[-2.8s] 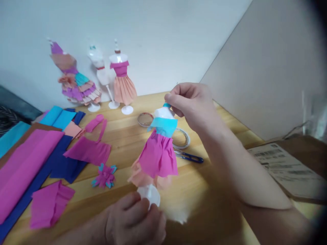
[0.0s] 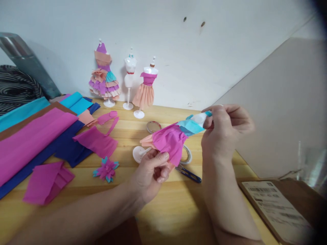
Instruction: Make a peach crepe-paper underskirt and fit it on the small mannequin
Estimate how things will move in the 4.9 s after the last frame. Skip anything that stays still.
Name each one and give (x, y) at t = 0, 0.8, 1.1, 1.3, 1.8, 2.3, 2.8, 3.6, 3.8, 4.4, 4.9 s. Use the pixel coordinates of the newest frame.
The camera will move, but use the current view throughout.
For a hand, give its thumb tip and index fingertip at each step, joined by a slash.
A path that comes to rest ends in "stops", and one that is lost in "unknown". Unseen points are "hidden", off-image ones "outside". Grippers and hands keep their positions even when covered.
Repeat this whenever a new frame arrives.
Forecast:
small mannequin in a turquoise, magenta and peach paper dress: (171, 140) (171, 139) (171, 138) (171, 138) (169, 138) (175, 138) (179, 139) (180, 142) (179, 141) (170, 135) (161, 134)
left hand: (174, 153)/(159, 160) (167, 145)/(158, 165) (163, 144)/(154, 161) (161, 141)/(155, 159) (163, 145)/(150, 159) (159, 147)/(151, 155) (146, 140)/(147, 140) (160, 144)/(161, 135) (160, 142)/(161, 136) (132, 133)/(136, 136) (131, 129)/(133, 136)
right hand: (215, 107)/(215, 114) (215, 109)/(215, 114) (213, 110)/(214, 115) (213, 109)/(215, 114) (215, 110)/(216, 114) (223, 113)/(224, 113) (220, 114)/(221, 117) (222, 114)/(221, 115) (220, 113)/(221, 115) (203, 96)/(202, 101) (181, 90)/(187, 98)

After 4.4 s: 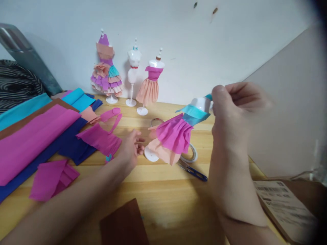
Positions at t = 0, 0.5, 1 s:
small mannequin in a turquoise, magenta and peach paper dress: (177, 133) (169, 132) (161, 134)
left hand: (136, 130)/(141, 133) (135, 127)/(137, 134) (159, 119)/(159, 106)
right hand: (217, 91)/(216, 96) (193, 84)/(199, 93) (167, 90)/(177, 100)

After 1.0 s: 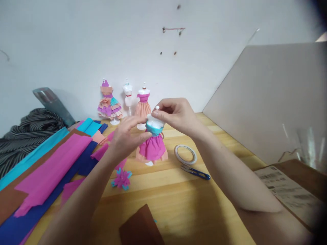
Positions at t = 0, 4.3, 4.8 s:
small mannequin in a turquoise, magenta and peach paper dress: (153, 141) (148, 168) (151, 170)
right hand: (150, 113)/(159, 117) (161, 154)/(163, 158) (162, 152)/(167, 157)

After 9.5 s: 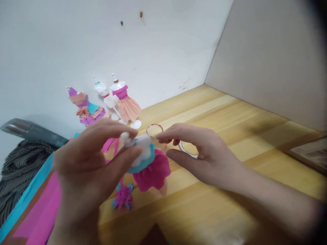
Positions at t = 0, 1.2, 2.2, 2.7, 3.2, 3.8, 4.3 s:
small mannequin in a turquoise, magenta and peach paper dress: (148, 163) (138, 159) (141, 160) (143, 161) (142, 161) (144, 162) (155, 163)
left hand: (143, 141)/(142, 133) (129, 127)/(129, 123) (134, 129)/(135, 123) (135, 131)/(138, 126) (135, 130)/(137, 124) (140, 131)/(143, 125) (136, 141)/(143, 120)
right hand: (166, 149)/(155, 141) (154, 157)/(155, 162) (155, 152)/(156, 159) (158, 152)/(162, 162) (154, 151)/(164, 161) (151, 151)/(157, 146) (151, 144)/(150, 122)

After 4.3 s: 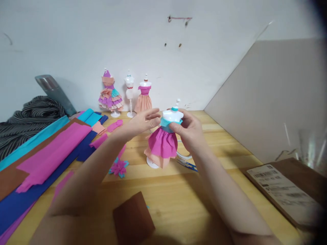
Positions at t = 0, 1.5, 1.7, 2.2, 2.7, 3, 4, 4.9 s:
small mannequin in a turquoise, magenta and peach paper dress: (165, 138) (169, 142) (171, 143) (176, 139) (175, 141) (172, 142) (169, 143) (168, 140)
left hand: (164, 116)/(162, 111) (152, 145)/(151, 152) (151, 141)/(152, 148) (140, 138)/(149, 146) (155, 147)/(152, 152) (158, 149)/(156, 158) (159, 151)/(150, 140) (148, 141)/(154, 135)
right hand: (168, 124)/(170, 112) (185, 128)/(177, 113) (189, 130)/(181, 114) (199, 124)/(191, 113) (200, 125)/(193, 113) (196, 128)/(189, 115) (182, 128)/(185, 117) (184, 125)/(186, 116)

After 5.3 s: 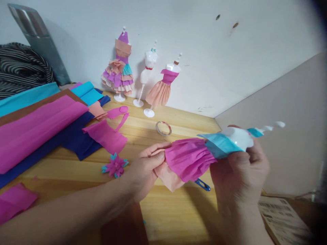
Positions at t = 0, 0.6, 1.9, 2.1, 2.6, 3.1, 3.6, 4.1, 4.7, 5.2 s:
small mannequin in a turquoise, magenta and peach paper dress: (195, 157) (195, 157) (194, 155) (194, 155) (190, 152) (190, 150) (201, 145) (193, 149) (192, 148) (196, 149)
left hand: (170, 151)/(171, 144) (162, 142)/(174, 146) (171, 152)/(171, 147) (171, 149)/(170, 143) (171, 149)/(165, 135) (154, 135)/(155, 131) (152, 144)/(162, 153) (174, 152)/(178, 145) (163, 145)/(174, 140) (159, 141)/(175, 141)
right hand: (232, 147)/(232, 130) (225, 148)/(233, 131) (226, 143)/(232, 128) (221, 141)/(229, 125) (208, 141)/(223, 122) (211, 137)/(224, 120) (247, 133)/(232, 119) (229, 136)/(223, 121) (227, 138)/(226, 121) (234, 141)/(230, 122)

